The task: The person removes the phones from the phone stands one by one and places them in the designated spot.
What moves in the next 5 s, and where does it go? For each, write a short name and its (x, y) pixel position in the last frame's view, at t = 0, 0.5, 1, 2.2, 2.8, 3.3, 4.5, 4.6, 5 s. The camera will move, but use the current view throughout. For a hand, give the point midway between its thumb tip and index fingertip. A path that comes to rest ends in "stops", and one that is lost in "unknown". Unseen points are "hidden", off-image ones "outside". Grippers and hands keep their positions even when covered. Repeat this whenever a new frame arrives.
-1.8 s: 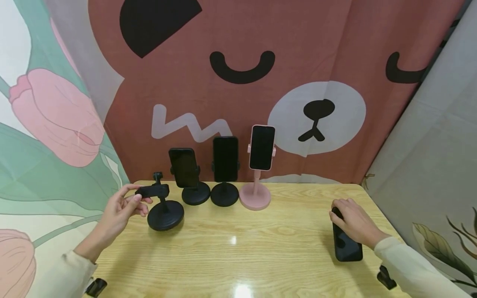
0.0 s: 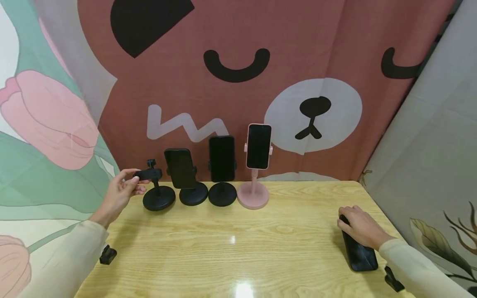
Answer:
black smartphone: (359, 245) (361, 247) (362, 247) (364, 250) (363, 254) stops
left hand: (142, 174) (144, 174) (146, 174) (143, 175) (143, 175) (143, 175) (144, 191) (146, 192) (153, 199)
right hand: (340, 222) (340, 223) (342, 224) (343, 227) (339, 232) (340, 233) (340, 228) stops

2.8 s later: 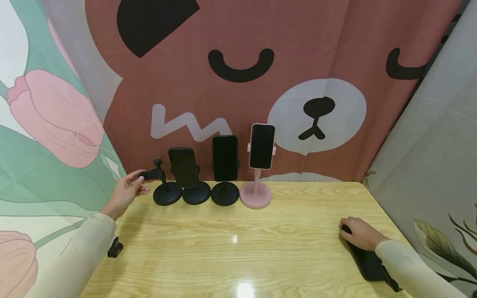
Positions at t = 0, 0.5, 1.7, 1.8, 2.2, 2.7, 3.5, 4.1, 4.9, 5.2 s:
left hand: (147, 174) (146, 173) (148, 190) (149, 191) (157, 197) (165, 202) (179, 210) (179, 209) (176, 206) (175, 204)
right hand: (341, 233) (343, 234) (343, 229) (343, 229) (342, 226) (334, 227) (312, 228) (295, 239) (273, 246) (266, 248)

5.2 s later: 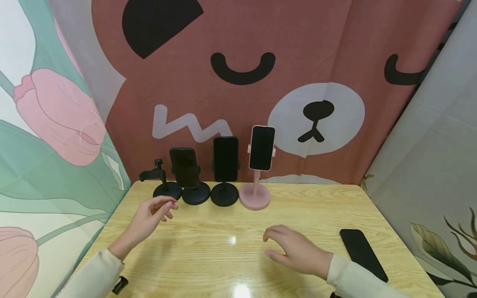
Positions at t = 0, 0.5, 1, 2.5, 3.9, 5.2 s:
left hand: (176, 203) (171, 198) (168, 192) (172, 175) (172, 163) (176, 169)
right hand: (265, 248) (258, 244) (249, 242) (213, 197) (201, 171) (204, 171)

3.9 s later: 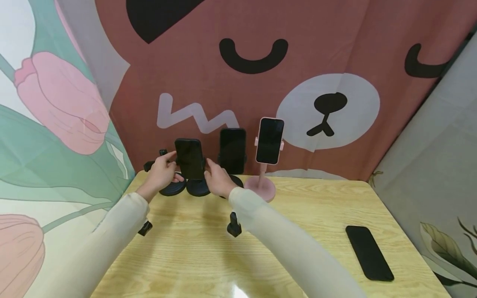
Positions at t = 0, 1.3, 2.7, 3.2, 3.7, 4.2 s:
black phone stand: (198, 184) (199, 192) (219, 212) (230, 216) (243, 222) (251, 224)
black smartphone: (190, 159) (193, 163) (220, 172) (232, 178) (248, 186) (260, 192)
left hand: (177, 155) (182, 161) (206, 171) (219, 177) (235, 185) (246, 191)
right hand: (206, 164) (210, 164) (240, 176) (251, 183) (267, 190) (278, 196)

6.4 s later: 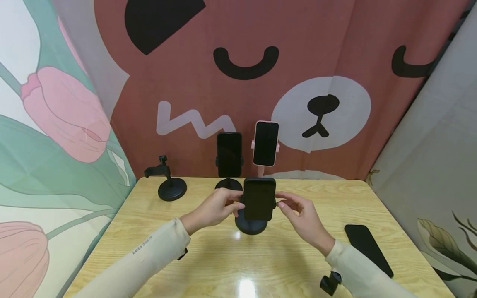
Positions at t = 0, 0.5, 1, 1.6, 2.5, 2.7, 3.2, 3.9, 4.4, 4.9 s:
right hand: (279, 199) (282, 195) (284, 193) (281, 186) (262, 183) (258, 182) (251, 181) stops

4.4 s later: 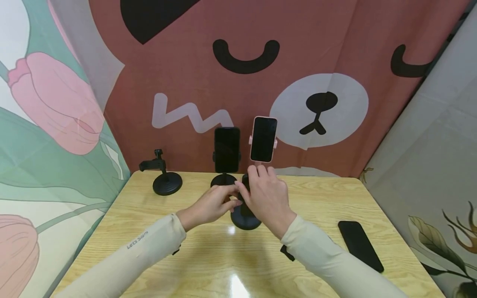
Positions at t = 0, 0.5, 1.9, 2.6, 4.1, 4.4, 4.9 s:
black smartphone: (253, 195) (253, 195) (254, 199) (254, 202) (252, 209) (257, 215) (271, 224)
right hand: (246, 180) (246, 179) (247, 183) (246, 188) (243, 192) (247, 198) (260, 207)

